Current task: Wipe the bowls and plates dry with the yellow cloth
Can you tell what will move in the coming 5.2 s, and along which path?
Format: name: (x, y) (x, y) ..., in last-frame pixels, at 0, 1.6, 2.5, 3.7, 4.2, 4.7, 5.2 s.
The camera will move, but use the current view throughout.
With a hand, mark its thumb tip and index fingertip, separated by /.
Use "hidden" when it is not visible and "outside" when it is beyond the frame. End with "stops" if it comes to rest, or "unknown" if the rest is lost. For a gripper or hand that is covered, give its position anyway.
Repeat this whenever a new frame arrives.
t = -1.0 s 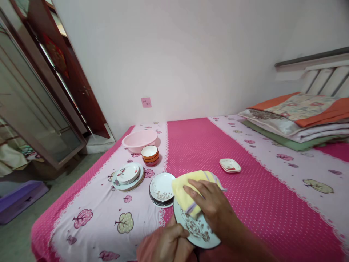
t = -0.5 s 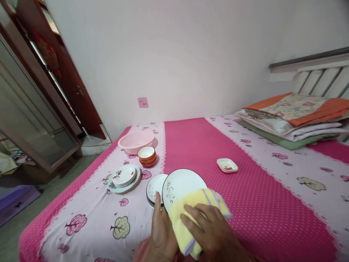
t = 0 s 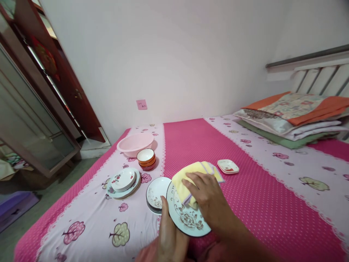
white floral plate with dark rim: (191, 207) (191, 208) hidden hidden (177, 196) (182, 202) (188, 202)
yellow cloth: (195, 180) (188, 218) (181, 204) (185, 197) (192, 215) (201, 185) (181, 195)
left hand: (166, 195)/(179, 186) (165, 207)/(187, 204) unknown
right hand: (192, 189)/(183, 182) (185, 226)/(176, 217) (176, 209)/(168, 204) (179, 202)/(170, 198) (184, 218)/(176, 215) (196, 189)/(187, 187) (179, 200)/(169, 197)

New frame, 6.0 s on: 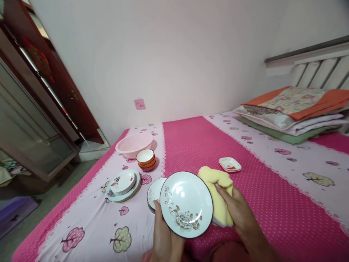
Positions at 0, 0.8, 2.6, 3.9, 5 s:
white floral plate with dark rim: (187, 205) (194, 216) (198, 205) (198, 219) (193, 214)
yellow cloth: (218, 192) (186, 197) (229, 209) (206, 186) (187, 205)
left hand: (158, 199)/(170, 189) (159, 219)/(176, 202) (190, 214)/(183, 186) (188, 234)/(184, 199) (154, 221)/(172, 196)
right hand: (215, 183)/(214, 181) (183, 209)/(175, 202) (220, 200)/(210, 193) (210, 191)/(206, 175) (189, 213)/(175, 203)

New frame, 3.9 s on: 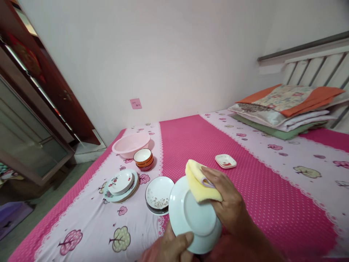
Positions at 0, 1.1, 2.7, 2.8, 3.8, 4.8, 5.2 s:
white floral plate with dark rim: (195, 214) (190, 210) (189, 211) (186, 212) (184, 208) (186, 210) (192, 216)
yellow cloth: (202, 183) (183, 202) (179, 191) (182, 180) (183, 219) (199, 231) (181, 206)
left hand: (185, 229)/(181, 196) (152, 218)/(170, 194) (161, 205)/(173, 189) (163, 204)/(174, 192) (157, 203)/(179, 192) (162, 203)/(180, 194) (166, 207)/(173, 195)
right hand: (206, 187)/(202, 172) (186, 208)/(172, 200) (179, 200)/(169, 186) (187, 186)/(177, 173) (190, 227)/(176, 211) (203, 257)/(189, 235) (181, 214)/(169, 203)

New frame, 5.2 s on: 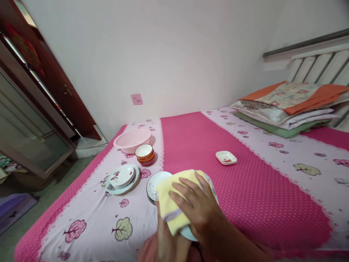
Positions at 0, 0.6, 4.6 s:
white floral plate with dark rim: (193, 208) (183, 199) (192, 209)
yellow cloth: (183, 198) (203, 189) (188, 203)
left hand: (168, 199)/(175, 188) (157, 194)/(173, 181) (162, 205)/(177, 190)
right hand: (182, 206)/(171, 195) (213, 199)/(205, 182) (186, 209)/(176, 206)

